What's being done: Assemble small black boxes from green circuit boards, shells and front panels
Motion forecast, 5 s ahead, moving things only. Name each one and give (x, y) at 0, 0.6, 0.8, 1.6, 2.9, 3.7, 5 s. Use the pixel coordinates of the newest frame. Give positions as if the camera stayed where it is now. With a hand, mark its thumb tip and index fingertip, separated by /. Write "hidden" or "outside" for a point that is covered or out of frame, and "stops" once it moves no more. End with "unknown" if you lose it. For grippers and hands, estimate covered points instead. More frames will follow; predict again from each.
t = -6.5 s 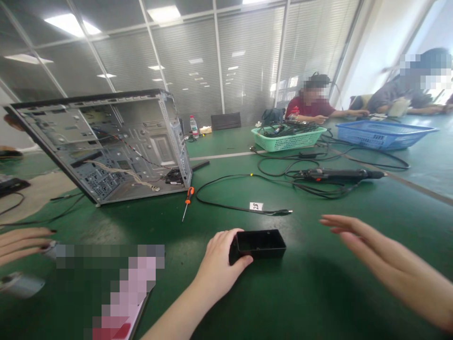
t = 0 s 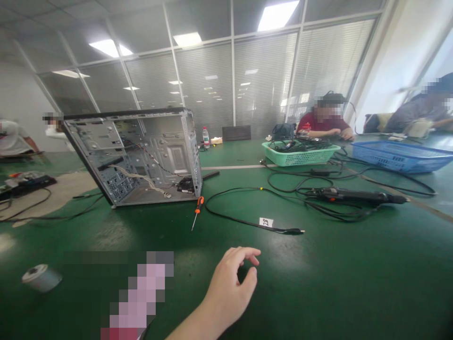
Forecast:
black plastic box shell: hidden hidden (308, 277) (271, 274) (265, 259) (264, 261) (270, 255)
green circuit board: hidden hidden (299, 260) hidden hidden (260, 251) (267, 266)
left hand: (251, 271)/(262, 257) (257, 279)/(265, 263) (260, 281)/(257, 246) (264, 278)/(257, 252) (243, 242)/(251, 248) (253, 262)/(249, 238) (250, 266)/(249, 233)

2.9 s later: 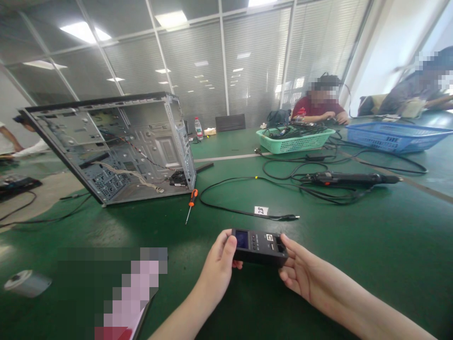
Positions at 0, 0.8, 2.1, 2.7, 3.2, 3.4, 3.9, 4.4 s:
black plastic box shell: (259, 247) (258, 250) (264, 243) (266, 252) (262, 243) (259, 256) (261, 257) (256, 261)
green circuit board: hidden (254, 240) (261, 255) (261, 253) (261, 252) (258, 256) (257, 247) (257, 252)
left hand: (235, 233)/(245, 238) (247, 252)/(242, 228) (244, 256)/(242, 223) (235, 250)/(242, 235) (244, 248)/(240, 233) (243, 242)/(244, 249) (256, 268)/(244, 247) (253, 272)/(245, 248)
right hand: (274, 238)/(266, 247) (275, 258)/(271, 244) (280, 254)/(271, 230) (294, 266)/(283, 258) (278, 252)/(276, 224) (272, 257)/(267, 242) (273, 262)/(275, 246) (259, 259)/(251, 232)

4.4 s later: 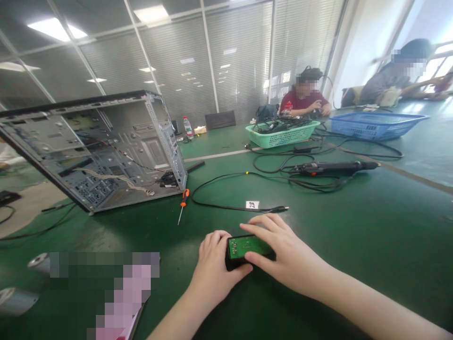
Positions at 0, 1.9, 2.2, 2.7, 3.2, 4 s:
black plastic box shell: (248, 255) (249, 244) (244, 239) (248, 237) (248, 243) (249, 241)
left hand: (245, 266)/(237, 244) (241, 259)/(235, 241) (233, 250)/(230, 230) (230, 247)/(228, 221) (235, 239)/(232, 238) (227, 235)/(231, 257)
right hand: (250, 253)/(241, 227) (322, 253)/(317, 219) (270, 244)/(256, 223) (269, 245)/(263, 225) (269, 234)/(260, 229) (264, 234)/(272, 259)

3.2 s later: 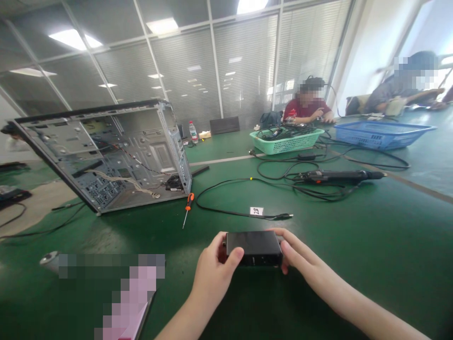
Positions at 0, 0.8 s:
left hand: (241, 244)/(238, 243) (232, 239)/(236, 262)
right hand: (275, 240)/(265, 235) (270, 240)/(278, 266)

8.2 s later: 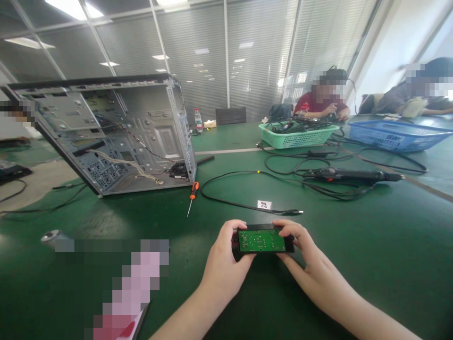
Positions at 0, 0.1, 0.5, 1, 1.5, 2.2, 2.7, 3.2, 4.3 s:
black plastic box shell: (263, 239) (263, 238) (263, 237) (261, 243) (270, 239) (268, 236) (267, 234) (267, 241) (270, 251)
green circuit board: (261, 241) (261, 240) (262, 230) hidden hidden hidden hidden hidden (268, 244)
left hand: (251, 252)/(247, 231) (250, 251)/(247, 230) (253, 247)/(246, 225) (244, 234)/(240, 236) (250, 231)/(250, 237) (241, 222)/(238, 252) (243, 225)/(244, 243) (247, 231)/(245, 237) (258, 262)/(251, 236)
right hand: (284, 249)/(280, 237) (286, 250)/(281, 239) (281, 243)/(277, 229) (278, 252)/(271, 238) (287, 224)/(283, 247) (286, 226)/(286, 252) (286, 225)/(282, 246) (288, 227)/(275, 240) (281, 254)/(274, 230)

